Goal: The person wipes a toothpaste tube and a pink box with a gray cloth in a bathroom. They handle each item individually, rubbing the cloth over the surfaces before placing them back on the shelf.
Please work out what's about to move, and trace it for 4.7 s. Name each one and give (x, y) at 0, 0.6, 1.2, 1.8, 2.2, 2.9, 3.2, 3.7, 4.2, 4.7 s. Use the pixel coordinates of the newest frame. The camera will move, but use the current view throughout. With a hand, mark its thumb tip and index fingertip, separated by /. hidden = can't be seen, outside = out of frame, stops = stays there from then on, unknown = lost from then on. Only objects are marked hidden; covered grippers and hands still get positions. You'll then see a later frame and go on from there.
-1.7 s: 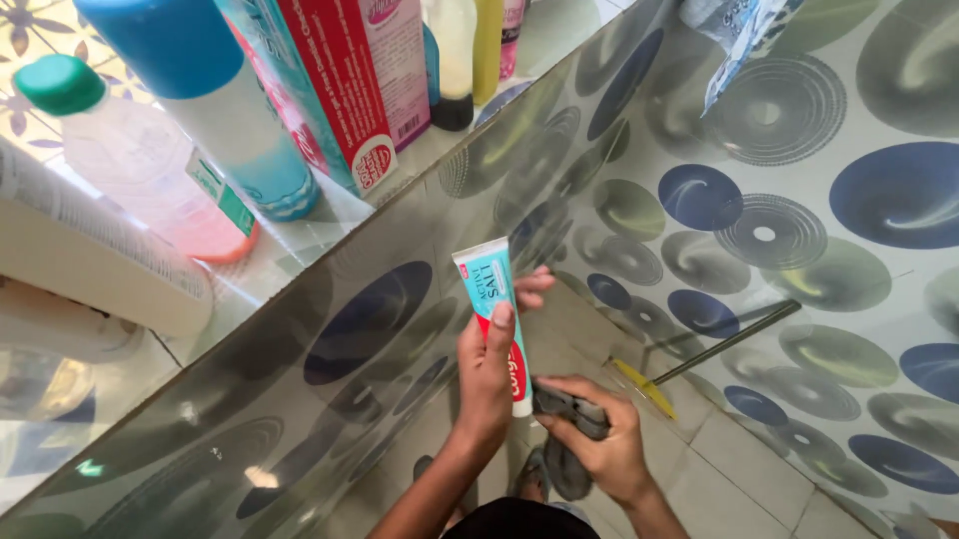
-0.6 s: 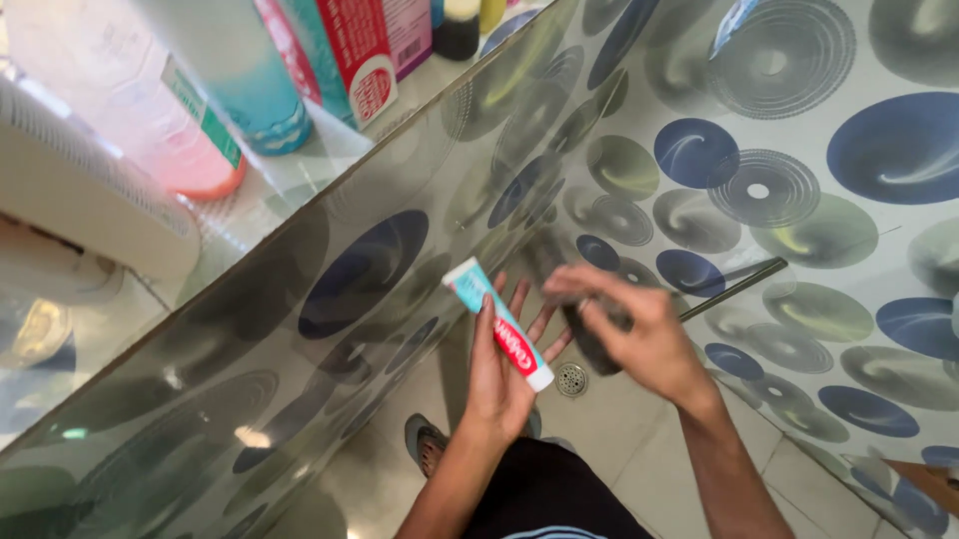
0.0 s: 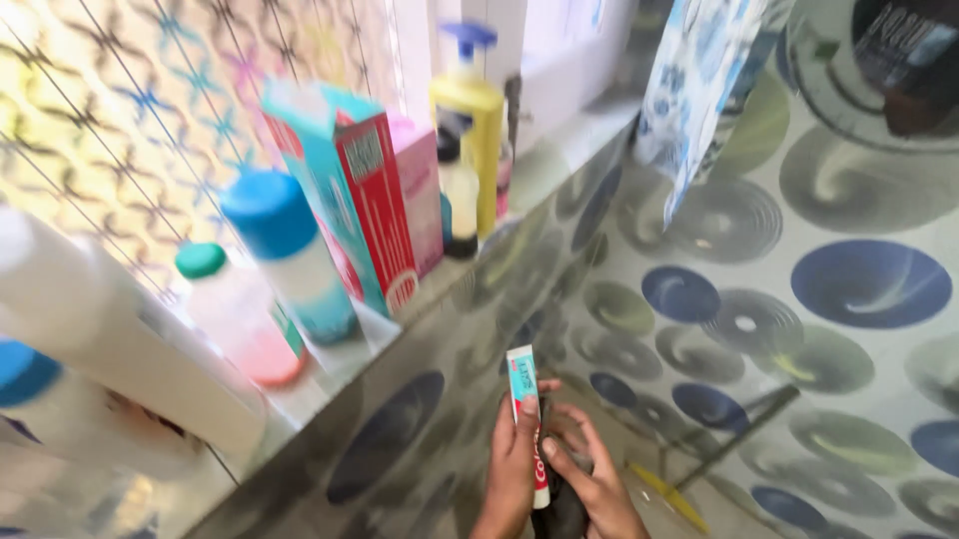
Colgate toothpaste tube: (529, 424) (507, 391) (588, 354) (580, 392) (528, 428) outside hidden hidden hidden hidden
dark gray cloth: (560, 502) (544, 506) (633, 465) (645, 478) (618, 455) outside outside outside outside hidden
left hand: (522, 398)/(542, 381) (522, 366)/(513, 353) (585, 328)/(593, 320) (538, 324)/(549, 341) (466, 373)/(489, 388) outside unknown
right hand: (555, 443)/(552, 410) (548, 439)/(520, 456) (632, 399)/(612, 397) (639, 411)/(609, 392) (610, 479)/(598, 449) outside outside unknown

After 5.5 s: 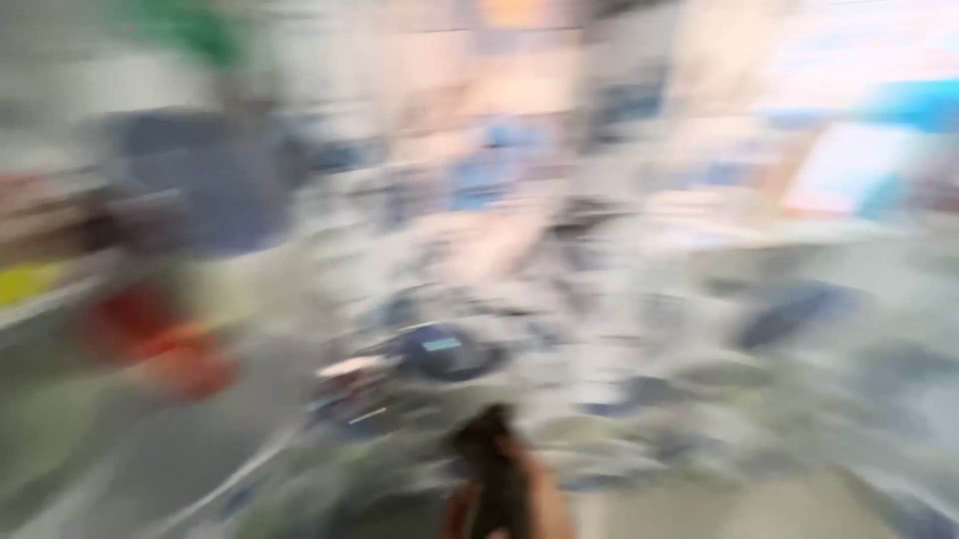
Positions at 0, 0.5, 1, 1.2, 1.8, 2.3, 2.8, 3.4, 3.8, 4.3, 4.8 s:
dark gray cloth: (491, 472) (605, 446) (835, 295) (916, 254) outside (744, 445) (745, 430) (904, 288) (936, 158) (884, 158) (926, 173)
pink box: (881, 181) (881, 181) (881, 181) (881, 181) (881, 181) (881, 181) (881, 181) (881, 181) (881, 181) (842, 183) (867, 193)
clear spray bottle: (633, 178) (633, 178) (633, 178) (633, 178) (633, 178) (680, 182) (637, 172) (641, 192) stops
left hand: (505, 508)/(442, 463) (602, 487)/(553, 441) (643, 456)/(656, 438) (676, 435)/(695, 421) (732, 314)/(709, 289) (662, 206)/(624, 197) (639, 199)/(600, 191) (810, 273)/(814, 239) (892, 302)/(902, 293) (807, 217)/(814, 230) (814, 223)/(817, 233)
right hand: (506, 446)/(477, 449) (655, 431)/(613, 416) (840, 268)/(834, 258) (905, 231)/(904, 204) outside (754, 402)/(730, 409) (769, 392)/(740, 397) (903, 266)/(922, 254) (917, 165)/(895, 111) (864, 169)/(852, 129) (903, 181)/(901, 143)

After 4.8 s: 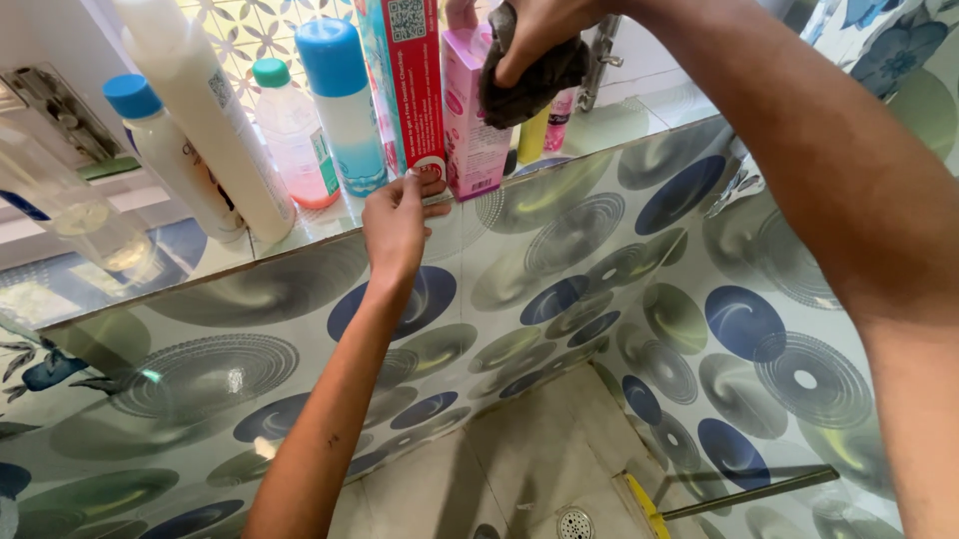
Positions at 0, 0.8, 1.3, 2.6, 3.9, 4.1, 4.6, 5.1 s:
dark gray cloth: (530, 75) (465, 197) (319, 351) outside (267, 472) (279, 512) (226, 507) (280, 485)
pink box: (475, 114) (438, 273) (383, 438) (184, 490) (315, 518) (296, 500) (312, 509) (321, 494)
left hand: (411, 172)/(434, 178) (429, 298)/(424, 248) (323, 425)/(368, 384) (96, 517)/(189, 464) (269, 536)/(300, 446) (253, 516)/(276, 444) (246, 495)/(297, 442) (260, 486)/(318, 439)
right hand: (505, 91)/(502, 34) (478, 191)/(478, 155) (350, 373)/(333, 339) outside (263, 481)/(227, 470) (288, 507)/(266, 482) (221, 510)/(197, 476) (258, 481)/(265, 429)

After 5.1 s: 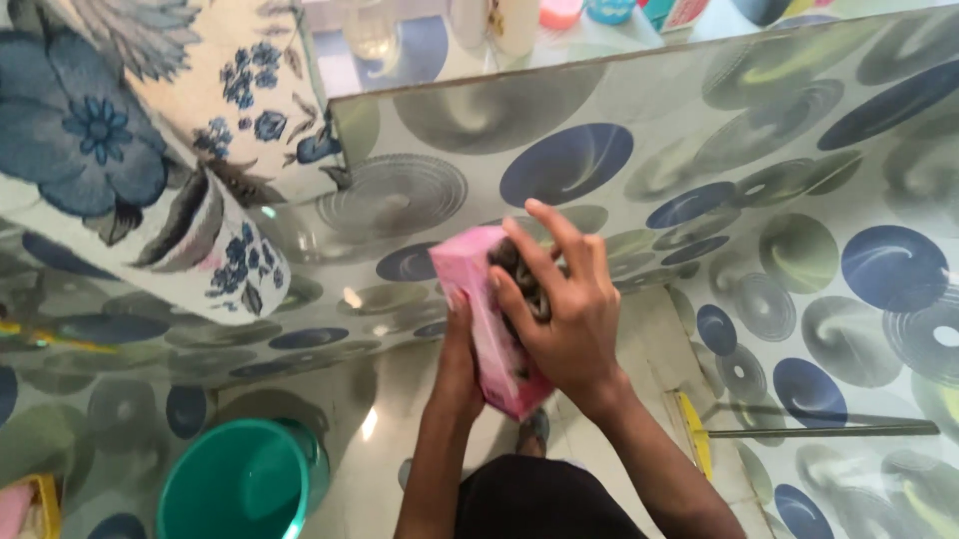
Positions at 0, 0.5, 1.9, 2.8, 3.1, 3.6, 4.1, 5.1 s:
dark gray cloth: (520, 284) (481, 330) (508, 330) (449, 239) (436, 284) (445, 284) (477, 274) (542, 268)
pink box: (489, 322) (443, 306) (432, 257) (416, 269) (380, 262) (412, 270) (441, 263) (458, 305)
left hand: (452, 297)/(489, 275) (399, 296)/(447, 272) (394, 234)/(419, 216) (377, 250)/(427, 218) (355, 261)/(362, 229) (379, 259)/(403, 236) (413, 252)/(455, 226) (431, 284)/(451, 257)
right hand: (497, 277)/(514, 230) (482, 347)/(476, 306) (499, 337)/(510, 294) (438, 247)/(430, 196) (435, 301)/(429, 256) (471, 317)/(465, 266) (480, 290)/(478, 237) (530, 279)/(561, 226)

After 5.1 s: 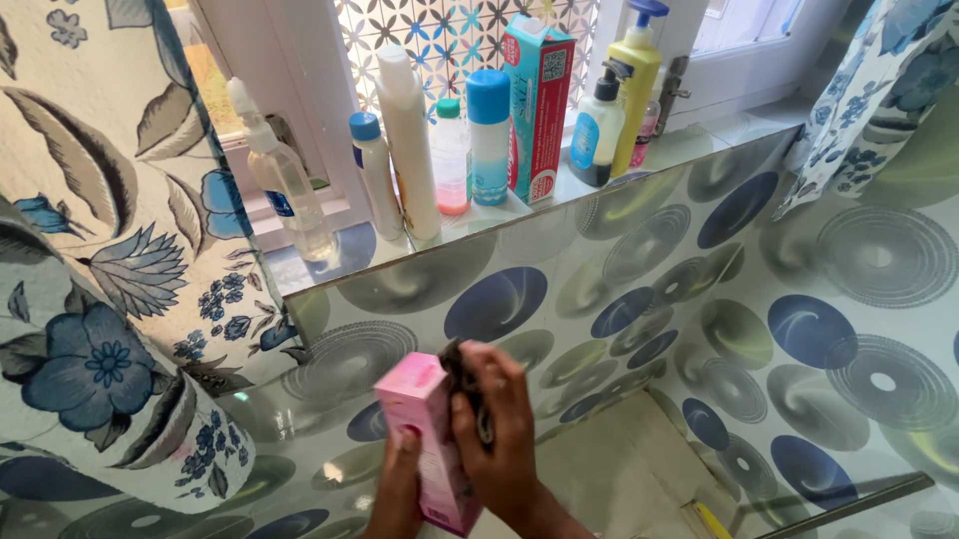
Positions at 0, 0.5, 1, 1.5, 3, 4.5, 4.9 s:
dark gray cloth: (468, 389) (417, 450) (408, 476) (434, 436) (448, 434) (476, 403) (443, 414)
pink box: (429, 442) (367, 429) (359, 432) (402, 427) (456, 434) (477, 438) (441, 446)
left hand: (399, 427)/(416, 398) (319, 438)/(365, 397) (317, 434)/(367, 393) (367, 423)/(410, 397) (421, 424)/(459, 405) (459, 417)/(488, 410) (428, 423)/(457, 409)
right hand: (461, 400)/(472, 354) (432, 458)/(417, 441) (418, 472)/(399, 449) (452, 456)/(441, 414) (470, 456)/(468, 382) (498, 466)/(468, 439) (486, 480)/(467, 454)

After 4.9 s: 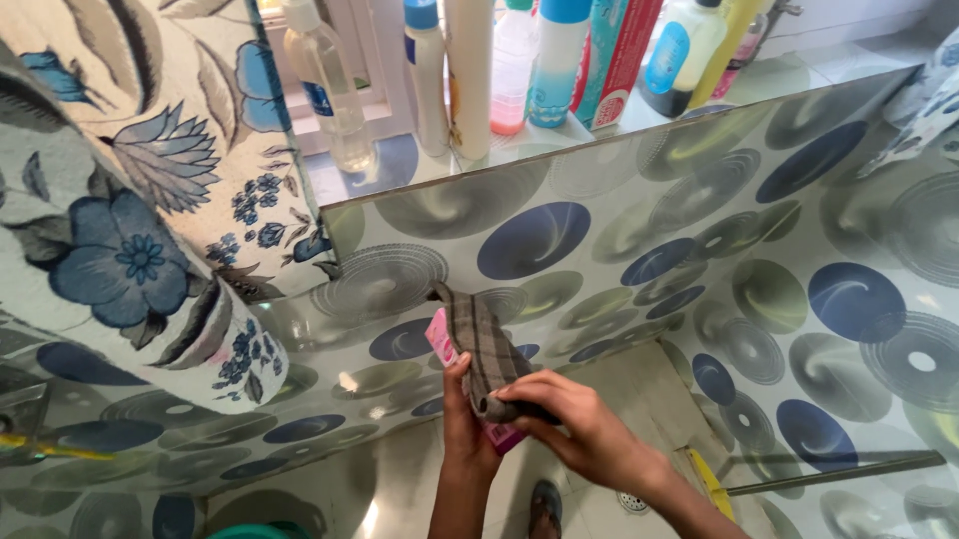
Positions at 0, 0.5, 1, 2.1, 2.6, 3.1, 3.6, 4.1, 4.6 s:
dark gray cloth: (484, 352) (498, 343) (504, 340) (494, 365) (495, 375) (445, 387) (452, 396) (450, 396) (462, 453)
pink box: (472, 382) (482, 370) (507, 389) (468, 384) (473, 387) (448, 392) (446, 380) (437, 368) (437, 386)
left hand: (461, 357)/(491, 347) (472, 351)/(507, 347) (462, 358)/(506, 346) (442, 372)/(485, 352) (444, 370)/(488, 345) (426, 391)/(452, 359) (410, 365)/(446, 353) (407, 369)/(442, 357) (393, 352)/(435, 339)
right hand: (522, 423)/(505, 395) (503, 416)/(502, 389) (518, 377)/(517, 352) (497, 441)/(487, 395) (483, 418)/(470, 386) (449, 434)/(433, 388) (455, 386)/(461, 369) (447, 439)/(455, 373) (478, 473)/(463, 420)

